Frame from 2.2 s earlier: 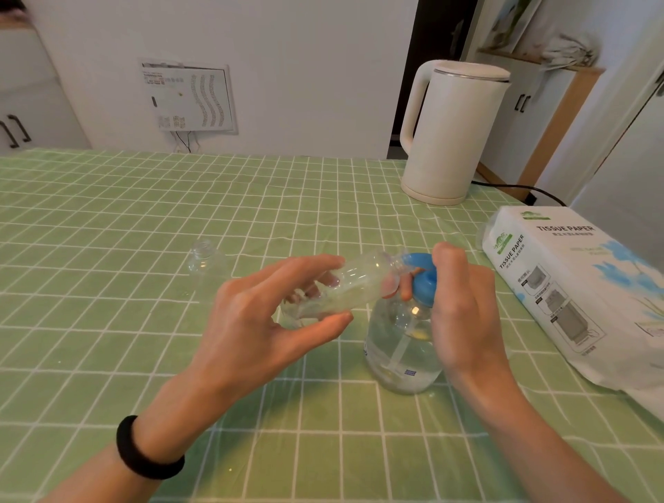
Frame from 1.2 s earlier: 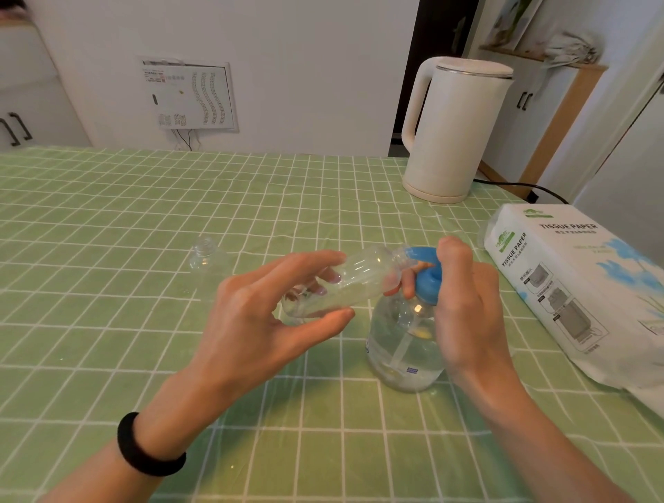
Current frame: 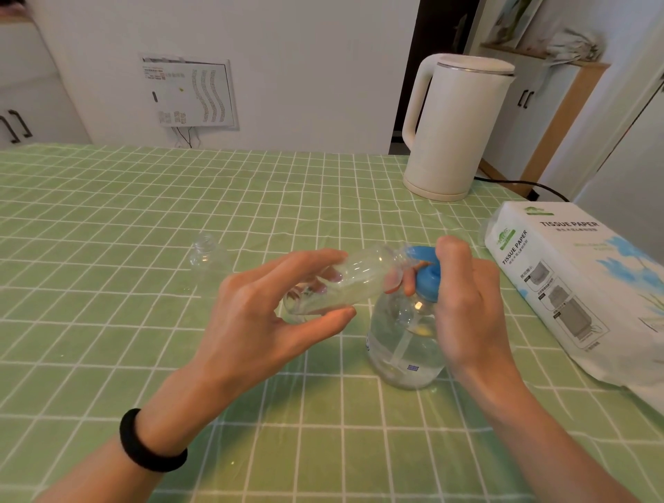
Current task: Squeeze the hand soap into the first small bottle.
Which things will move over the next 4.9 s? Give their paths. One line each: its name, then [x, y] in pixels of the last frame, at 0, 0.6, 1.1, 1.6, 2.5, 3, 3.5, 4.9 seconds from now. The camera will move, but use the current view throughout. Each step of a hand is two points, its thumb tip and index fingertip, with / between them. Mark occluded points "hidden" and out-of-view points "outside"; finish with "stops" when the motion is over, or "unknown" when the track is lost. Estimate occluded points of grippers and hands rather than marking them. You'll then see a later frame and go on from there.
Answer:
right hand: [440, 241]/[410, 298] [439, 241]/[410, 300] [437, 241]/[408, 299] [437, 241]/[410, 301] [449, 230]/[412, 300] stops

